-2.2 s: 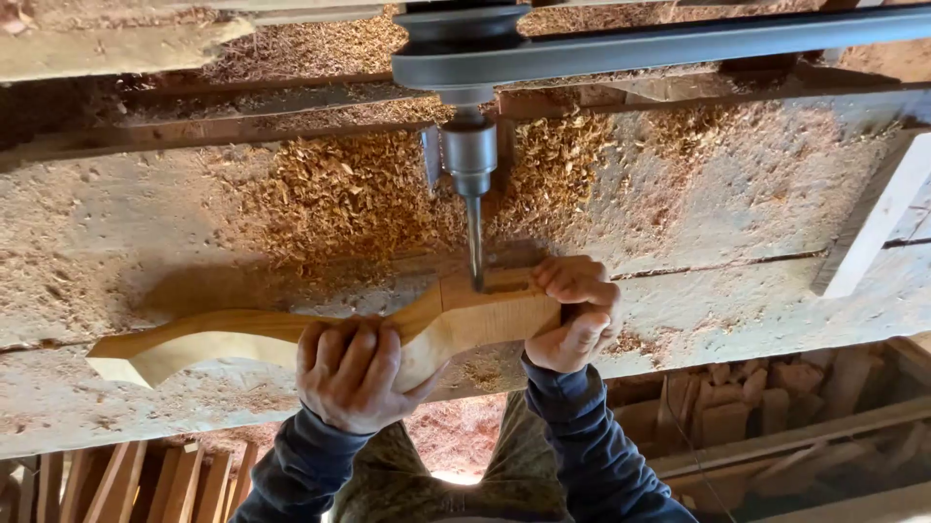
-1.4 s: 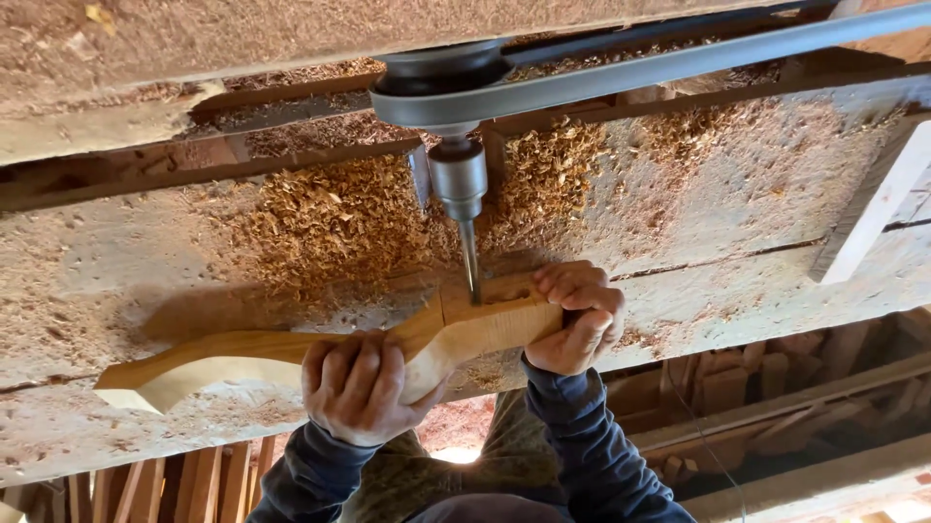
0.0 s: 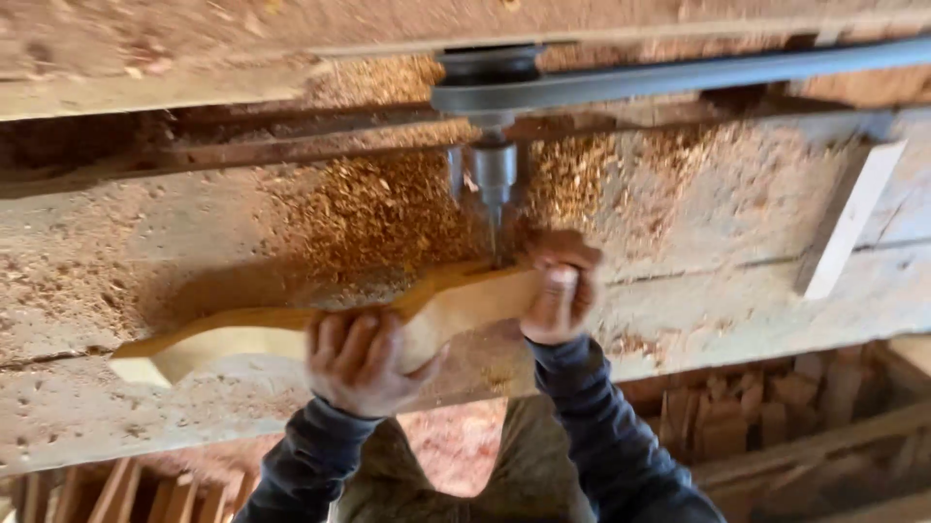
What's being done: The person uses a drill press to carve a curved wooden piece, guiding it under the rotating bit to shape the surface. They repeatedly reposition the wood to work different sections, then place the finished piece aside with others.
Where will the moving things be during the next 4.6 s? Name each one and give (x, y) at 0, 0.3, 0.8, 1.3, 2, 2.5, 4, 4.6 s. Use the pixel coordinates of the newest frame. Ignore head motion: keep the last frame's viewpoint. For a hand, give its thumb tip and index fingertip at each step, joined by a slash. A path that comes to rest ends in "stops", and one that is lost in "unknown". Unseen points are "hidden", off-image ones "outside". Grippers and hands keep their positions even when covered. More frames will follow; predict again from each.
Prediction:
curved wooden furniture leg: (337, 328) (359, 325) (379, 331) (362, 296) (385, 334) (387, 327) (371, 297) (407, 330)
left hand: (447, 338)/(404, 308) (458, 345)/(416, 317) (471, 356)/(424, 327) (460, 343)/(412, 308) (477, 352)/(433, 322) (473, 356)/(434, 330) (470, 336)/(426, 301) (488, 354)/(434, 320)
right hand: (562, 243)/(547, 230) (607, 315)/(579, 267) (626, 308)/(591, 284) (622, 248)/(589, 246) (615, 300)/(598, 291) (634, 278)/(602, 273) (623, 254)/(595, 243) (586, 209)/(575, 204)

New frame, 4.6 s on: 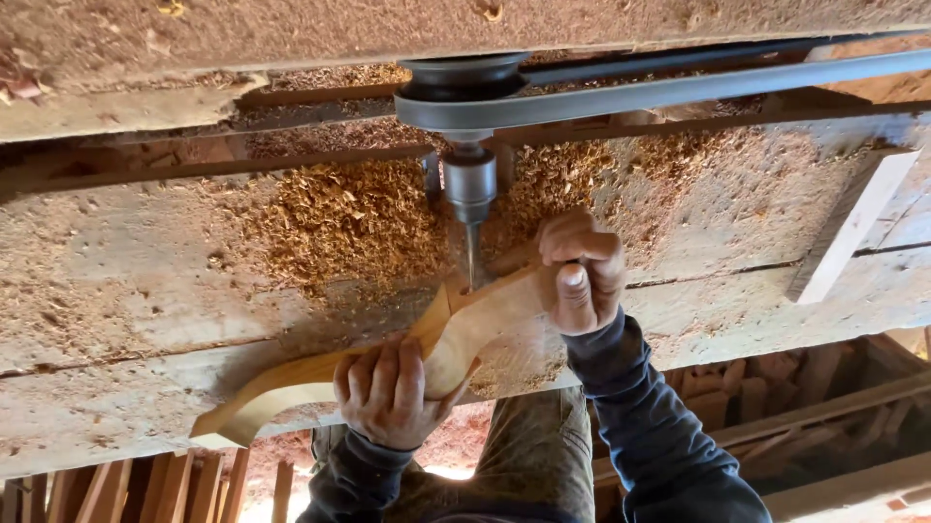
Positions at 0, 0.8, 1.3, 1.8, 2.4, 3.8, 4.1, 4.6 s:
curved wooden furniture leg: (375, 363) (258, 276) (308, 336) (311, 350) (355, 362) (357, 339) stops
left hand: (469, 368)/(410, 337) (393, 344)/(346, 299) (428, 353)/(373, 325) (430, 356)/(376, 338) (464, 370)/(416, 345) (469, 368)/(422, 334) stops
right hand: (568, 247)/(557, 237) (538, 300)/(533, 289) (572, 288)/(556, 280) (568, 281)/(559, 273) (615, 361)/(587, 305) (624, 299)/(588, 289) stops

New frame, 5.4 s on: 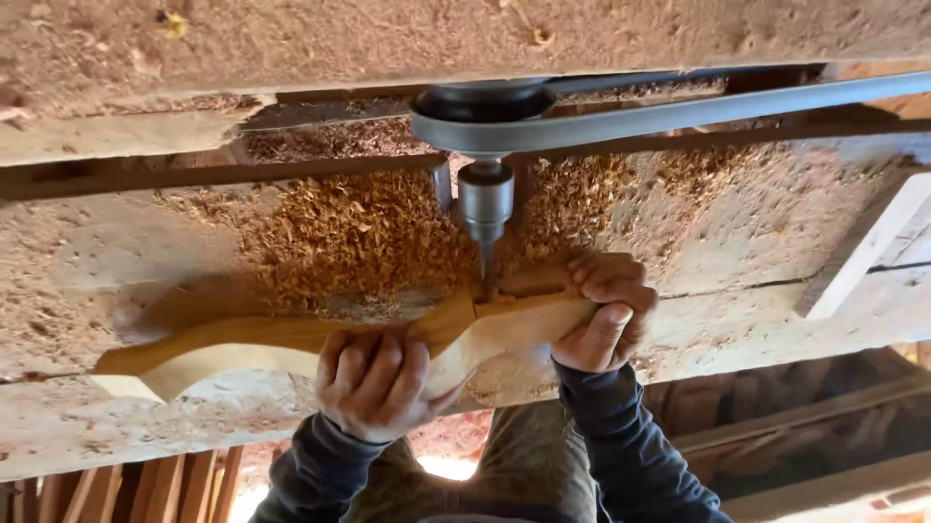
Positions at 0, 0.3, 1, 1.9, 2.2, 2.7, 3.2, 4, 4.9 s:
curved wooden furniture leg: (349, 343) (281, 360) (318, 341) (282, 353) (263, 357) (360, 375) (224, 428) (143, 487) outside
left hand: (465, 366)/(416, 333) (404, 375)/(349, 345) (439, 366)/(384, 337) (408, 366)/(353, 343) (393, 363)/(336, 348) (460, 402)/(426, 386) (200, 418)/(220, 404) (198, 443)/(52, 469) outside
right hand: (635, 305)/(603, 280) (528, 307)/(513, 297) (594, 300)/(581, 289) (549, 310)/(538, 311) (530, 300)/(523, 307) (604, 327)/(599, 324) (657, 480)/(678, 456) (600, 521)/(606, 504) outside/(586, 518)

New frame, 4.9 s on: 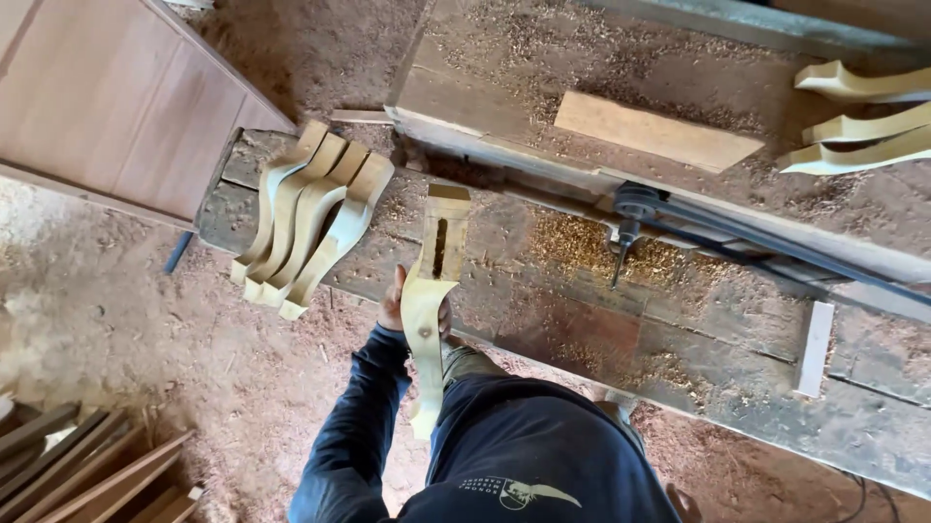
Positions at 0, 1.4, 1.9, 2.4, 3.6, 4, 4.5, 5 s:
curved wooden furniture leg: (428, 302) (410, 254) stops
curved wooden furniture leg: (870, 154) (870, 154) (872, 166) (726, 364) (526, 304) (524, 288) stops
right hand: (648, 450)/(653, 458) (902, 222)/(902, 222) (922, 125)/(916, 143) (751, 361)/(729, 340) (657, 313)/(640, 308) (657, 312)/(641, 303) (655, 311)/(640, 305) (652, 303)/(638, 303)

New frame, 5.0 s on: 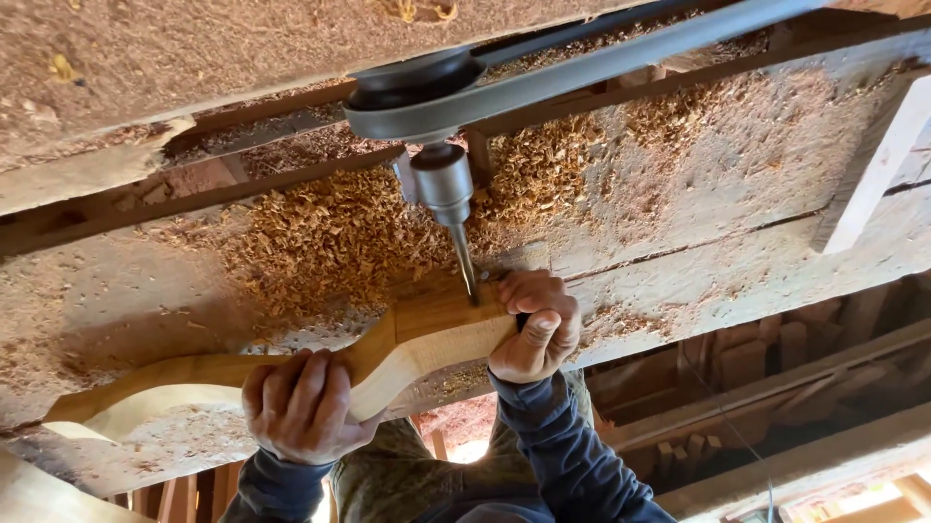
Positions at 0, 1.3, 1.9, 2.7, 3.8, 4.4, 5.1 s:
curved wooden furniture leg: (291, 375) (288, 365) (281, 361) (291, 411) (308, 369) (304, 355) (281, 342)
left hand: (386, 382)/(341, 364) (390, 376)/(339, 360) (388, 368)/(332, 352) (403, 385)/(349, 368) (411, 379)/(357, 360) (407, 381)/(357, 357) (400, 368)/(346, 340)
right hand: (551, 325)/(523, 308) (547, 320)/(523, 305) (541, 301)/(523, 285) (540, 344)/(527, 318) (573, 337)/(540, 312) (564, 322)/(540, 307) (563, 308)/(540, 302)

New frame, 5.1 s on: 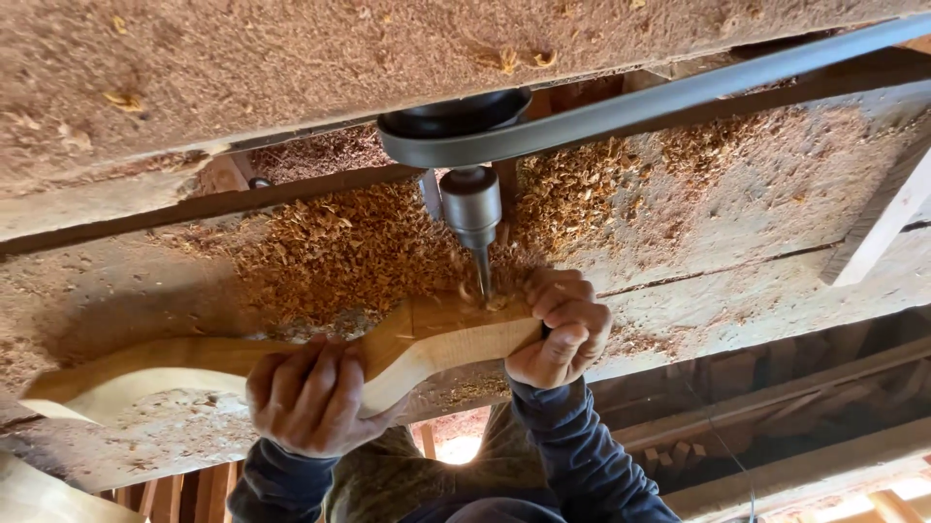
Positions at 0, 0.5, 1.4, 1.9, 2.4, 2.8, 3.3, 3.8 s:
curved wooden furniture leg: (291, 363) (293, 373) (243, 321) (257, 355) (288, 380) (284, 387) (290, 381) (319, 403)
left hand: (405, 384)/(352, 355) (406, 380)/(349, 358) (383, 356)/(336, 319) (387, 366)/(329, 342) (398, 379)/(345, 364) (394, 370)/(337, 357) (410, 366)/(350, 356) (435, 393)/(374, 379)
right hand: (579, 338)/(553, 327) (571, 328)/(549, 313) (564, 334)/(538, 315) (556, 332)/(535, 310) (559, 344)/(543, 321) (559, 327)/(538, 307) (563, 324)/(547, 305) (584, 357)/(564, 333)

